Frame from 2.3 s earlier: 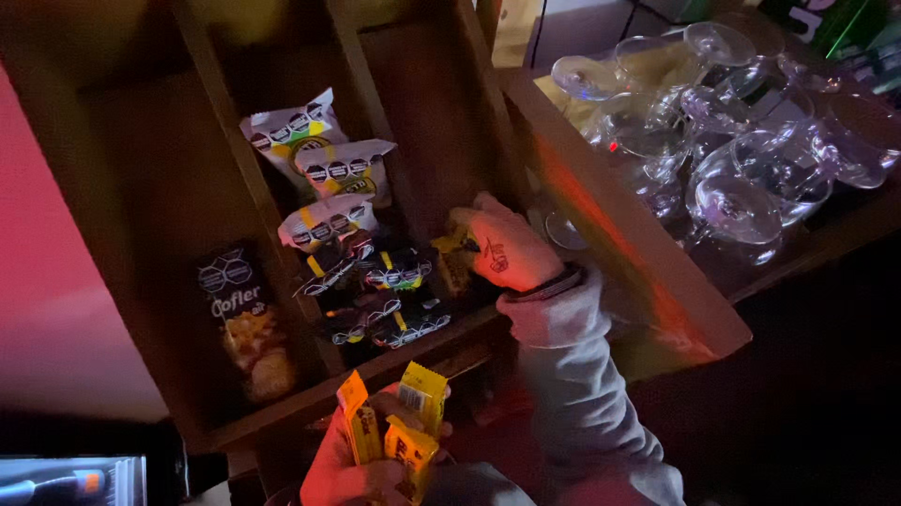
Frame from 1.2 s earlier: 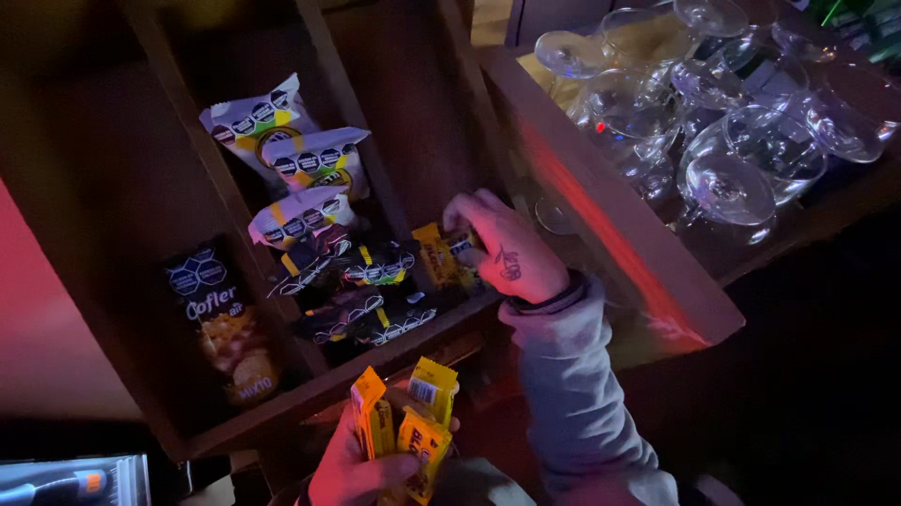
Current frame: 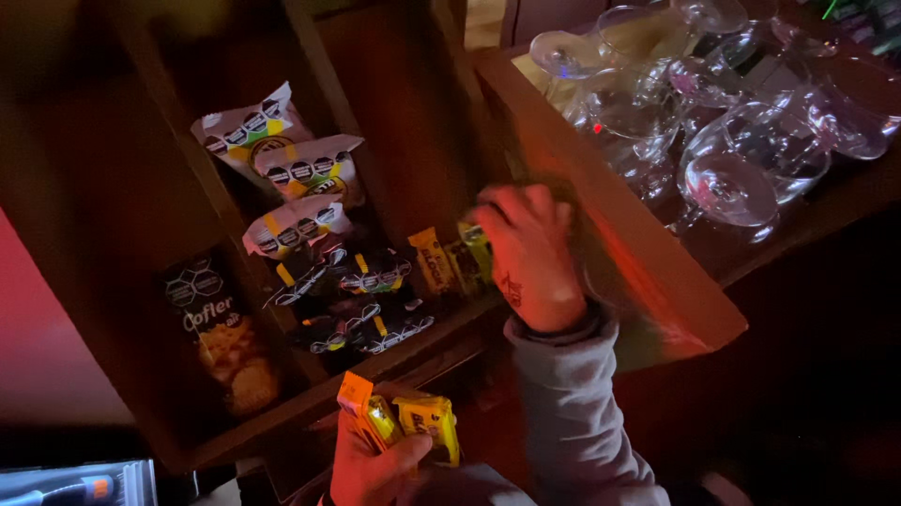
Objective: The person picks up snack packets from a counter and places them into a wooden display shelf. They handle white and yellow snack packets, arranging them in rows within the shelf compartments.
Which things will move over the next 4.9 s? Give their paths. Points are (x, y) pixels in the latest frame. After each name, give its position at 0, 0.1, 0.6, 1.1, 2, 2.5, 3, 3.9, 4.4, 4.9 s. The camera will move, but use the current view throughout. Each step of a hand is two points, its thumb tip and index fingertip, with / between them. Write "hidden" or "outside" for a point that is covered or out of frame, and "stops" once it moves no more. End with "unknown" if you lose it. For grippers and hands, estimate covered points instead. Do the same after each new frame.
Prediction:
yellow Block chocolate bar: (431, 260) (431, 260) (431, 260) (431, 260) (431, 260) (431, 260) (431, 260) (419, 224) (427, 199) hidden
yellow Block chocolate bar: (477, 247) (484, 249) (463, 179) (440, 197) (440, 189) hidden hidden (427, 171) (415, 168) hidden
bunch of yellow chocolate bars: (401, 422) (399, 421) (404, 427) (404, 423) (373, 427) (469, 150) (472, 176) (450, 135) (446, 123) (463, 181)
left hand: (423, 436)/(417, 394) (420, 435)/(413, 394) (428, 445)/(435, 406) (430, 440)/(423, 397) (383, 452)/(398, 384) (460, 200)/(429, 161) (458, 194)/(444, 160) (432, 165)/(434, 118) (418, 152)/(414, 118) (439, 204)/(439, 160)
right hand: (505, 249)/(477, 219) (502, 245)/(481, 226) (462, 233)/(465, 215) (462, 225)/(465, 211) (457, 224)/(447, 199) (471, 266)/(440, 236) (428, 270)/(418, 234) (421, 247)/(429, 227) (443, 227)/(436, 210) (468, 259)/(444, 212)

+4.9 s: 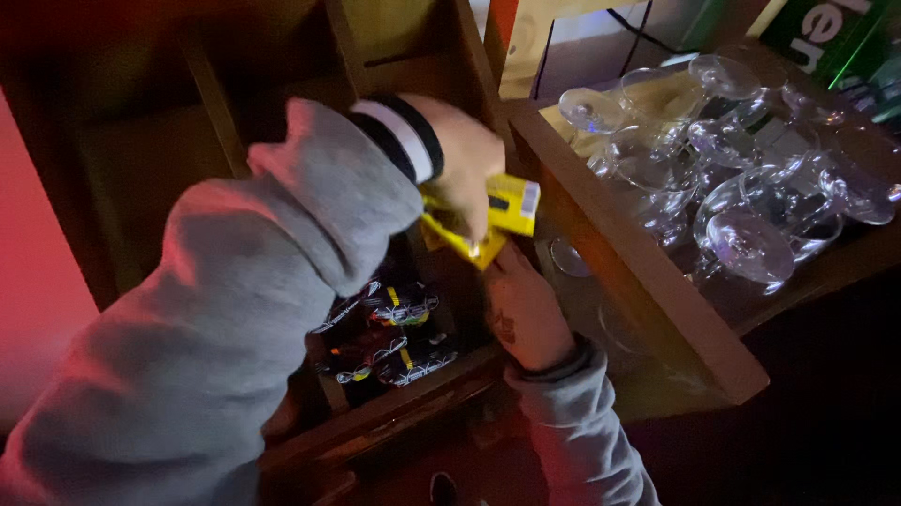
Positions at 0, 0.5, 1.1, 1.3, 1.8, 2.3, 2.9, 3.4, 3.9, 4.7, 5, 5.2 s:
yellow Block chocolate bar: hidden hidden hidden hidden hidden (498, 298) (483, 313) (488, 300) stops
yellow Block chocolate bar: hidden hidden hidden hidden hidden hidden (451, 249) (467, 236) (482, 224) (500, 214) stops
bunch of yellow chocolate bars: (493, 218) (485, 249) (481, 237) (486, 237) (491, 227) (494, 229) (487, 220) (492, 218) (498, 209) (493, 203) (485, 169) (484, 167)
yellow Block chocolate bar: hidden hidden hidden hidden hidden hidden hidden hidden (517, 266) (479, 276) stops
left hand: (471, 238)/(469, 197) (456, 270)/(462, 221) (451, 249)/(443, 227) (452, 247)/(447, 223) (456, 249)/(456, 215) (462, 243)/(460, 215) (443, 253)/(457, 206) (464, 251)/(460, 207) (482, 220)/(459, 205) (460, 182)/(460, 198) (450, 149)/(454, 161) (449, 144)/(450, 154)
right hand: (486, 291)/(467, 245) (510, 309)/(502, 283) (520, 313)/(513, 312) (529, 312)/(507, 304) (454, 259)/(486, 208) (551, 287)/(536, 243) (469, 318)/(487, 287) (513, 234)/(531, 204) (503, 270)/(528, 255) (485, 289)/(472, 266) (479, 264)/(462, 250) (482, 238)/(473, 193)

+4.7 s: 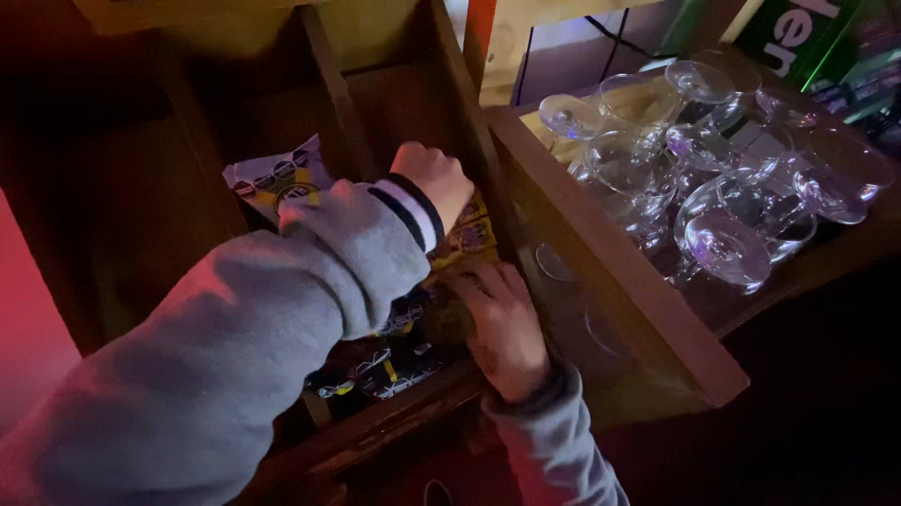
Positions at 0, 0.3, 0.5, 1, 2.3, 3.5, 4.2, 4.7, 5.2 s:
bunch of yellow chocolate bars: (472, 211) (462, 177) (462, 175) (456, 179) (443, 220) (443, 220) hidden hidden hidden
left hand: (438, 190)/(439, 206) (427, 158)/(432, 169) (426, 153)/(428, 163) (422, 161)/(424, 171) (360, 229)/(361, 219) outside outside outside outside
right hand: (466, 297)/(451, 275) (458, 273)/(441, 259) (459, 247)/(448, 202) (471, 291)/(481, 269) (456, 354)/(452, 317) (460, 357)/(461, 323) outside outside outside

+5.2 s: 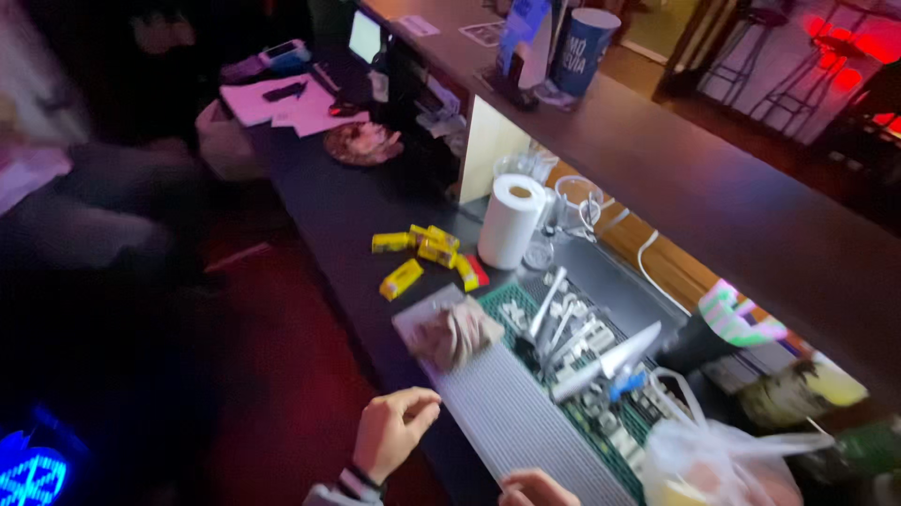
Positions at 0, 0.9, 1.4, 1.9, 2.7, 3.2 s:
pair of yellow chocolate bars: (398, 264) (390, 246) (406, 255) (402, 263) outside outside
stack of yellow chocolate bars: (436, 246) (425, 243) (434, 235) (480, 268) outside outside
left hand: (436, 407)/(439, 401) (397, 266)/(387, 260) (413, 271)/(408, 251) (382, 264)/(412, 262) outside outside
right hand: (498, 465)/(491, 460) (425, 274)/(422, 231) (429, 258)/(439, 244) (481, 271)/(469, 262) outside outside

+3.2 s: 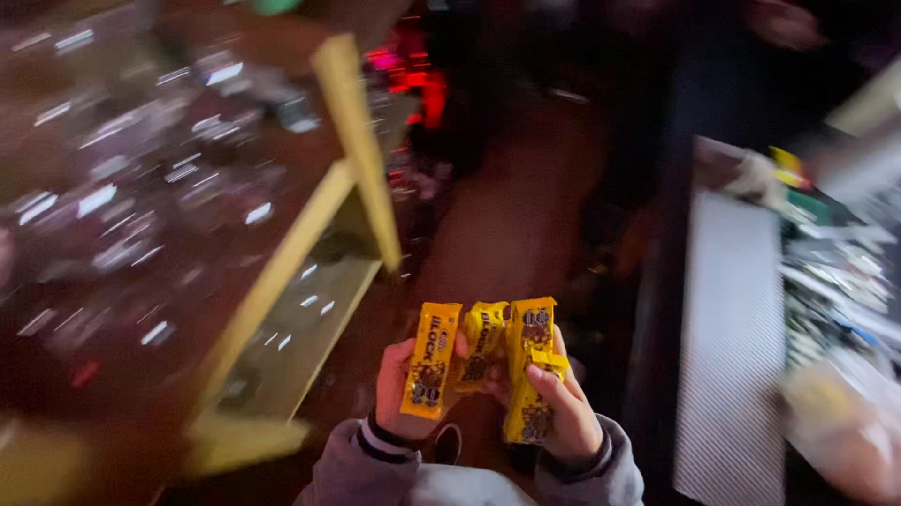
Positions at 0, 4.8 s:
pair of yellow chocolate bars: (450, 354) outside
left hand: (414, 341)/(459, 343) outside

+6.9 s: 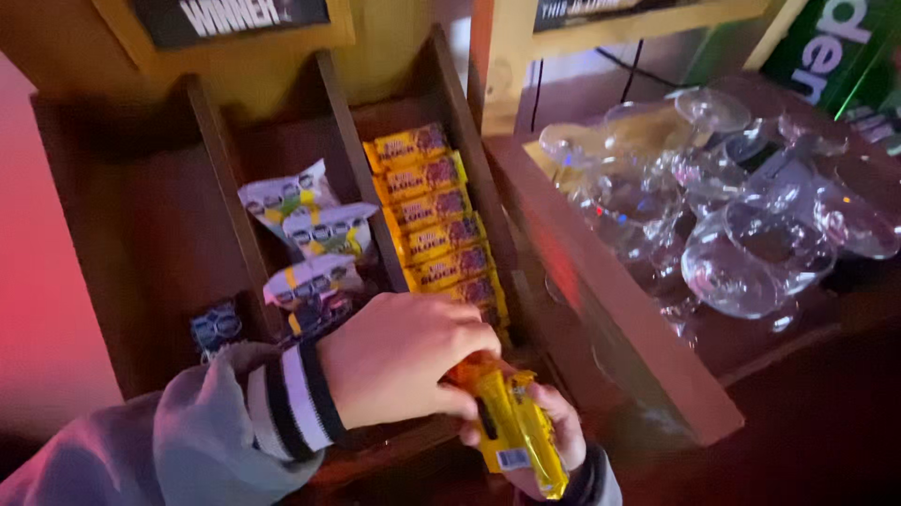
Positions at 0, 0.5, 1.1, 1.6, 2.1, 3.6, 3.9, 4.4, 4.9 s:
stack of yellow chocolate bars: (515, 426) (512, 440) (526, 407) hidden hidden (481, 318) (482, 325) (459, 334) (476, 324)
yellow Block chocolate bar: hidden (458, 411) (436, 211) (414, 110) (395, 122) stops
left hand: (477, 414)/(482, 363) (434, 442)/(427, 436) (425, 221)/(425, 194) (389, 95)/(382, 105) (458, 205)/(424, 189) (455, 327)/(470, 302) (475, 303)/(469, 276) (444, 271)/(447, 273) (449, 261)/(454, 271)
right hand: (530, 384)/(478, 363) (499, 412)/(489, 369) (520, 383)/(508, 361) unknown

